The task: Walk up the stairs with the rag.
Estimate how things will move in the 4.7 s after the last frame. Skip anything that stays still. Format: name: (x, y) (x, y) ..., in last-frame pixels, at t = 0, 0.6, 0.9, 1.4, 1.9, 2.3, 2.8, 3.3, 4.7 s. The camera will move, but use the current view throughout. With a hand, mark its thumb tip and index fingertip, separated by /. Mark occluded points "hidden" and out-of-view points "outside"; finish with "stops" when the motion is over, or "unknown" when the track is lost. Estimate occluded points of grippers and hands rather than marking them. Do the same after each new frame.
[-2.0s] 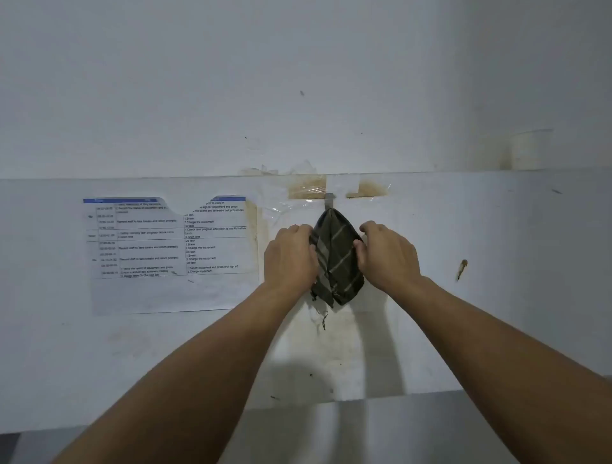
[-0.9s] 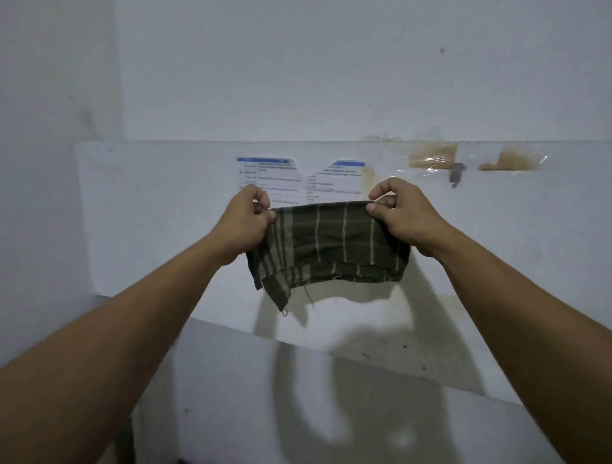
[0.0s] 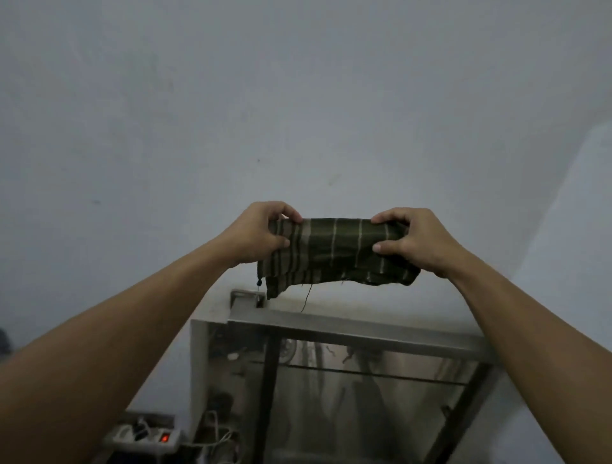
green striped rag: (335, 251) (27, 284) outside hidden hidden hidden hidden hidden hidden
left hand: (286, 241)/(301, 222) outside outside unknown
right hand: (372, 248)/(370, 224) (94, 251)/(77, 229) outside unknown

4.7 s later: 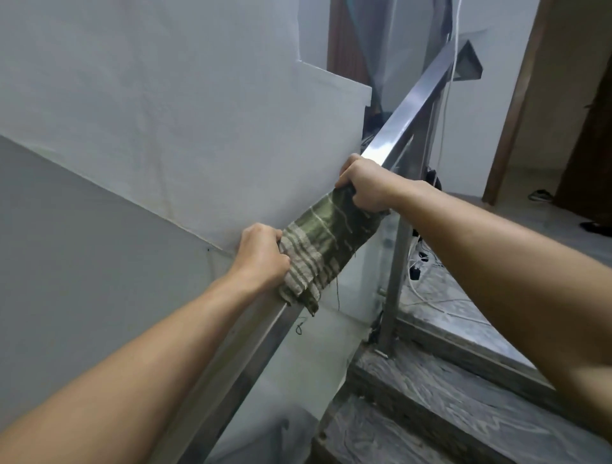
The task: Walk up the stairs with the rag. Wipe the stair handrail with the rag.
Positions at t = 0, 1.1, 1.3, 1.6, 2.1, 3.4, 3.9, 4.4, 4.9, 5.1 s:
green striped rag: (325, 241) (328, 229) (322, 237) (304, 261) (252, 337) outside outside hidden hidden hidden
left hand: (282, 257)/(285, 253) (333, 249)/(309, 216) (326, 261)/(301, 225) (310, 287)/(283, 248) (256, 370)/(224, 320) outside outside unknown
right hand: (361, 190)/(343, 192) (344, 212)/(329, 188) (338, 221)/(322, 195) (322, 247)/(308, 214) (272, 327)/(260, 280) outside outside outside unknown

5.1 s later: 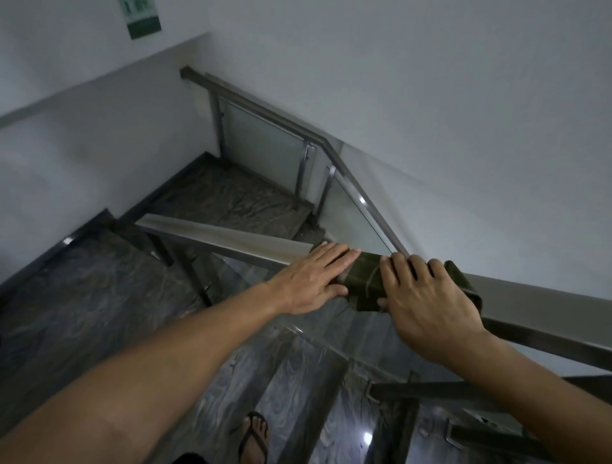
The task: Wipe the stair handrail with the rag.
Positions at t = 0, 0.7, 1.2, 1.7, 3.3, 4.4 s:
green striped rag: (369, 279) (327, 271) (265, 255) (227, 246) (164, 229) (156, 227)
left hand: (351, 286)/(356, 245) (312, 273)/(321, 240) (252, 259)/(263, 233) (214, 248)/(229, 225) (159, 220)/(165, 224) (150, 232)/(160, 214)
right hand: (382, 299)/(392, 260) (325, 277)/(351, 252) (261, 262)/(282, 239) (223, 253)/(241, 233) (164, 241)/(173, 226) (156, 231)/(165, 213)

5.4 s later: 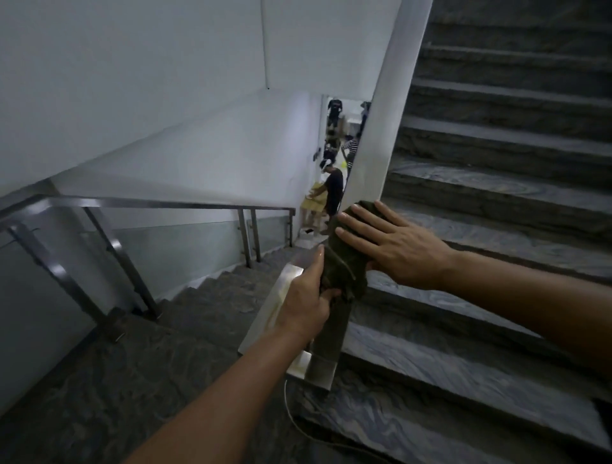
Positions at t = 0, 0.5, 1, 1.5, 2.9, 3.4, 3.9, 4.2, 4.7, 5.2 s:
green striped rag: (346, 260) (337, 276) (338, 278) (308, 342) (286, 352) (257, 338) (269, 305) (279, 295) (286, 286) (280, 296)
left hand: (336, 285)/(325, 240) (325, 288)/(327, 247) (328, 300)/(324, 260) (291, 359)/(310, 315) (259, 358)/(280, 332) (251, 326)/(269, 309) (273, 297)/(288, 281) (285, 287)/(302, 274) (295, 278)/(308, 267) (284, 286)/(297, 271)
right hand: (362, 264)/(338, 226) (362, 286)/(337, 245) (342, 294)/(349, 266) (314, 354)/(330, 324) (293, 361)/(319, 356) (248, 341)/(278, 348) (251, 313)/(276, 306) (257, 303)/(282, 294) (268, 292)/(290, 286) (256, 307)/(280, 297)

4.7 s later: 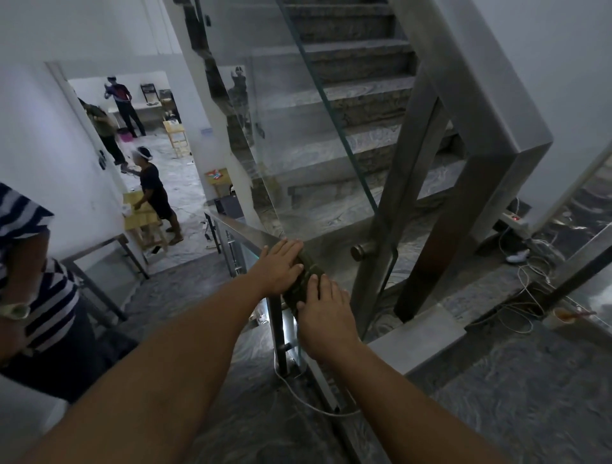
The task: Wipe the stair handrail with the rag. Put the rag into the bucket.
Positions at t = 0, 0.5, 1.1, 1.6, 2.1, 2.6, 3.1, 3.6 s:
green striped rag: (302, 279) (312, 294) (350, 363) (443, 414) outside outside outside outside
left hand: (301, 263)/(300, 240) (301, 281)/(296, 254) (345, 351)/(336, 305) (420, 414)/(432, 367) outside outside outside outside
right hand: (300, 301)/(315, 272) (305, 331)/(321, 293) (358, 418)/(370, 380) (490, 459)/(471, 426) outside outside outside outside

